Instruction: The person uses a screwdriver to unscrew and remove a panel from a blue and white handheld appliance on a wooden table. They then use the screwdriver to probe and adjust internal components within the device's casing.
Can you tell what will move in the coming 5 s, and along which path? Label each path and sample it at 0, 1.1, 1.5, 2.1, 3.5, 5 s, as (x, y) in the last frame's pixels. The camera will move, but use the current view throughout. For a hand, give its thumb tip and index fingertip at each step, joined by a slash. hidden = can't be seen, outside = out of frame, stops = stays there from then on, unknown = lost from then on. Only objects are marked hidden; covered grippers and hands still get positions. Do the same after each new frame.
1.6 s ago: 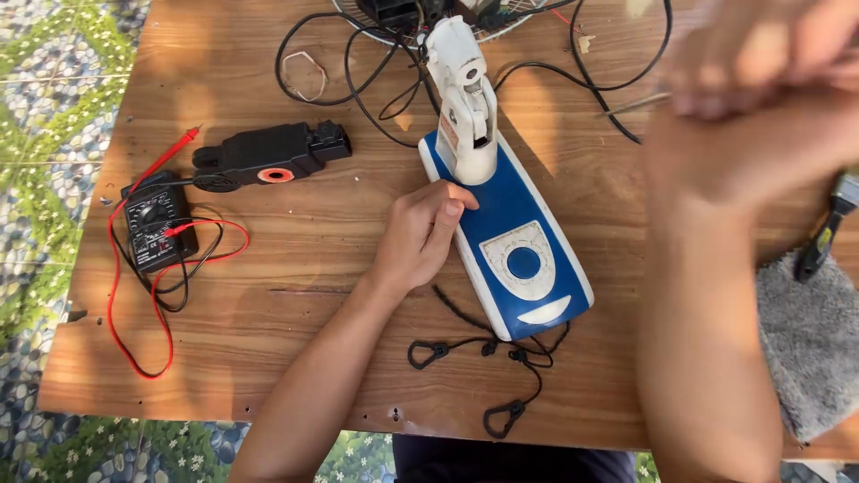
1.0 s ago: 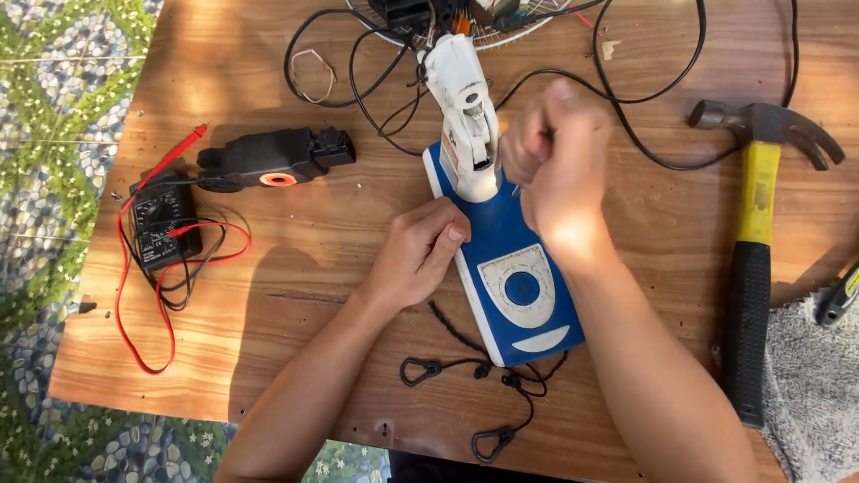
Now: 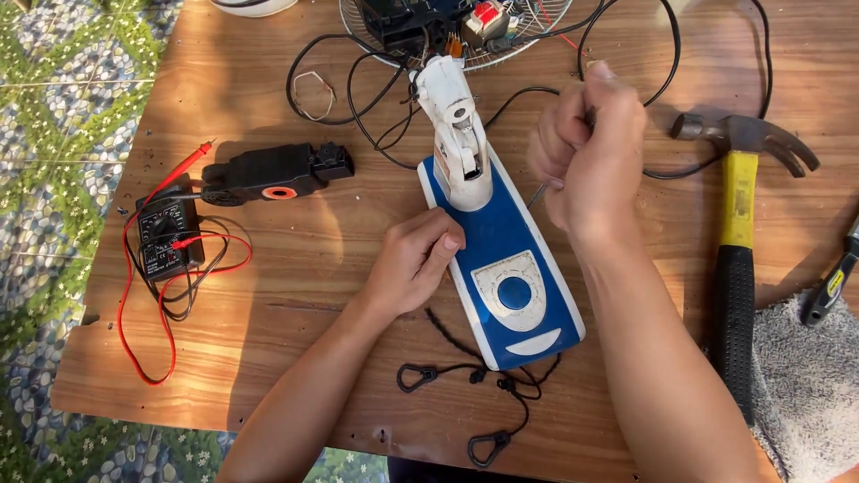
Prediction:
clear-handled tester screwdriver: (566, 158) (552, 153) (546, 150) (589, 159) (525, 206) (527, 205)
left hand: (452, 237)/(461, 250) (452, 238)/(460, 248) (451, 233)/(460, 248) (450, 226)/(455, 253) (423, 209)/(427, 258) (423, 211)/(426, 259)
right hand: (592, 79)/(584, 146) (597, 82)/(575, 158) (550, 93)/(544, 156) (557, 114)/(550, 147) (453, 196)/(474, 227) (452, 194)/(477, 227)

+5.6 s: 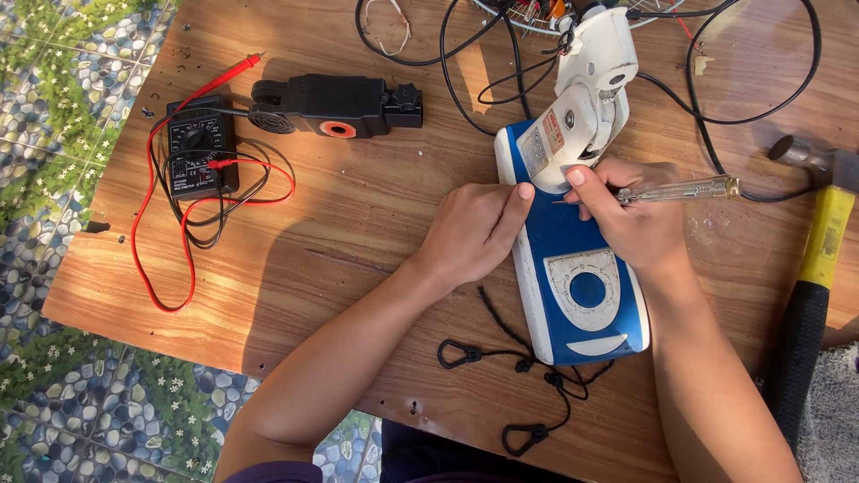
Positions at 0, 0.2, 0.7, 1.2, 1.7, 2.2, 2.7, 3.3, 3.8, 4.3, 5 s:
clear-handled tester screwdriver: (650, 193) (642, 197) (648, 201) (635, 206) (642, 203) (637, 203) (667, 189) (636, 203) (635, 199) stops
right hand: (565, 162)/(574, 204) (558, 166)/(573, 206) (564, 164)/(579, 208) (551, 174)/(570, 211) (556, 173)/(574, 211) (551, 177)/(571, 211) (596, 152)/(584, 196) (549, 178)/(567, 209) (554, 172)/(573, 212) (553, 174)/(577, 214) (555, 168)/(577, 211)

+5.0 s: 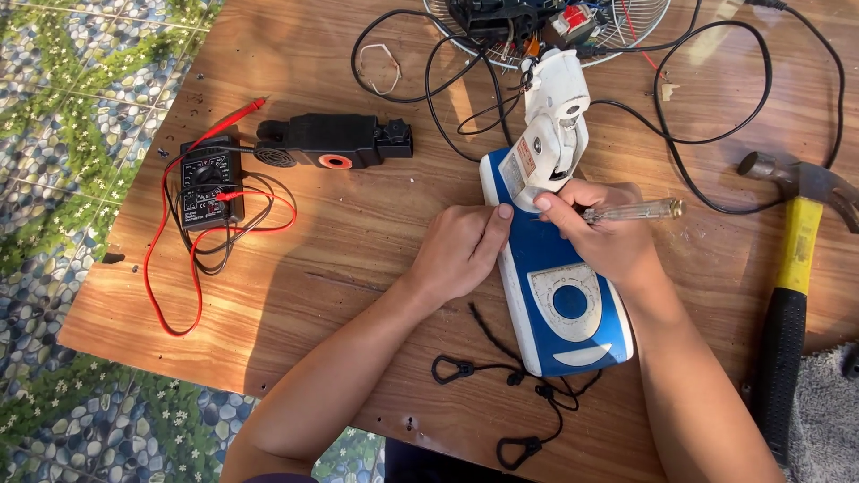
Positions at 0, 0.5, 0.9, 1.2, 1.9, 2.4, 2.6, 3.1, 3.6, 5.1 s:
clear-handled tester screwdriver: (607, 213) (591, 217) (596, 221) (621, 215) (629, 209) (619, 222) (626, 263) (624, 269) (616, 239) (628, 247)
left hand: (503, 203)/(496, 255) (502, 203)/(497, 260) (502, 203)/(498, 258) (505, 204)/(497, 258) (505, 207)/(497, 256) (549, 260)/(543, 221) (558, 278)/(570, 239) (558, 273)/(560, 270) (547, 253)/(541, 261) (545, 250)/(553, 253)
right hand: (530, 192)/(554, 231) (525, 208)/(550, 235) (530, 202)/(558, 237) (554, 184)/(566, 226) (628, 166)/(563, 212) (587, 183)/(576, 223) (574, 227)/(580, 251) (581, 255)/(599, 253) (610, 246)/(619, 226) (579, 253)/(574, 248)

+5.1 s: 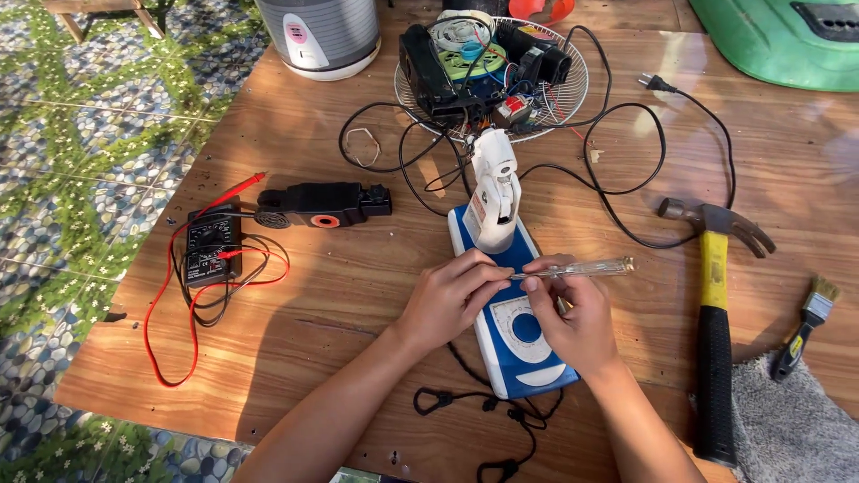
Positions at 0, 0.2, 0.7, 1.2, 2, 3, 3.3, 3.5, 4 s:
clear-handled tester screwdriver: (570, 271) (555, 266) (558, 264) (557, 249) (506, 269) (504, 238) (531, 258) (556, 272) (563, 268)
left hand: (503, 278)/(509, 279) (510, 290)/(501, 285) (511, 286)/(512, 287) (513, 287)/(510, 290) (507, 290)/(501, 292) (511, 298)/(493, 307) (518, 304)/(506, 310) (516, 308)/(506, 310) (516, 306)/(500, 306)
right hand: (533, 279)/(528, 275) (522, 286)/(520, 273) (523, 277)/(527, 273) (529, 269)/(521, 272) (510, 291)/(506, 275) (508, 292)/(510, 286) (515, 293)/(522, 297) (515, 302)/(518, 293) (508, 307)/(507, 290)

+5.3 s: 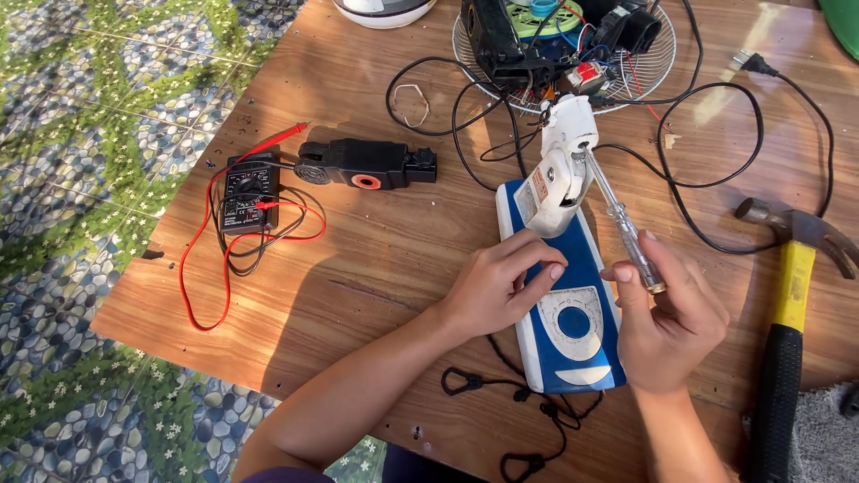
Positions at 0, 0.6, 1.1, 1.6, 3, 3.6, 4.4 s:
clear-handled tester screwdriver: (621, 219) (618, 217) (617, 210) (620, 209) (601, 209) (596, 180) (596, 180)
left hand: (558, 269)/(562, 266) (563, 280)/(566, 274) (563, 281)/(567, 273) (564, 282)/(570, 274) (564, 283)/(568, 276) (565, 280)/(567, 279) (569, 298)/(575, 289)
right hand: (625, 263)/(647, 239) (621, 275)/(655, 268) (618, 307)/(658, 244) (643, 314)/(659, 238) (611, 284)/(647, 287) (584, 288)/(611, 237) (582, 278)/(632, 225)

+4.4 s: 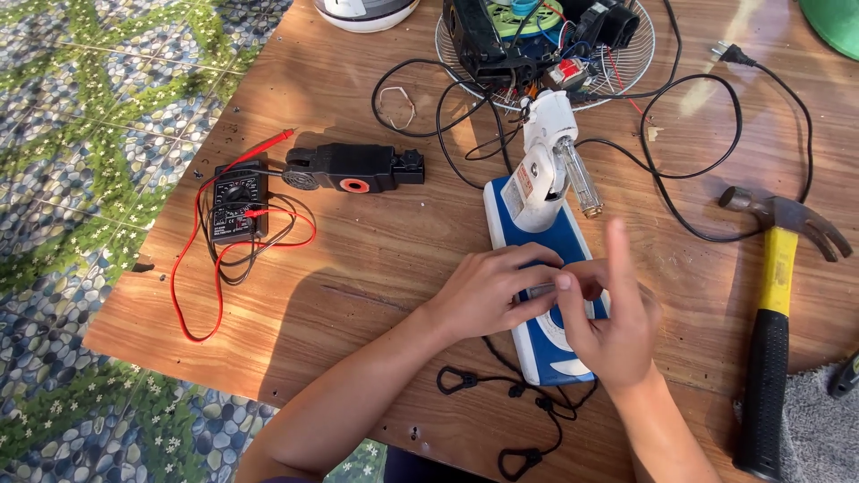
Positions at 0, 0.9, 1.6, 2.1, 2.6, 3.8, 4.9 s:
clear-handled tester screwdriver: (574, 169) (574, 169) (574, 169) (576, 174) (581, 186) (586, 197) (585, 201)
left hand: (557, 292)/(562, 282) (571, 309)/(556, 290) (577, 341)/(596, 321) (579, 349)/(606, 316) (588, 359)/(610, 314) (599, 362)/(615, 316) (598, 364)/(610, 316)
right hand: (568, 271)/(614, 217) (638, 244)/(582, 218) (569, 229)/(608, 203) (580, 203)/(591, 205) (562, 209)/(600, 195) (576, 209)/(586, 222) (564, 200)/(564, 193)

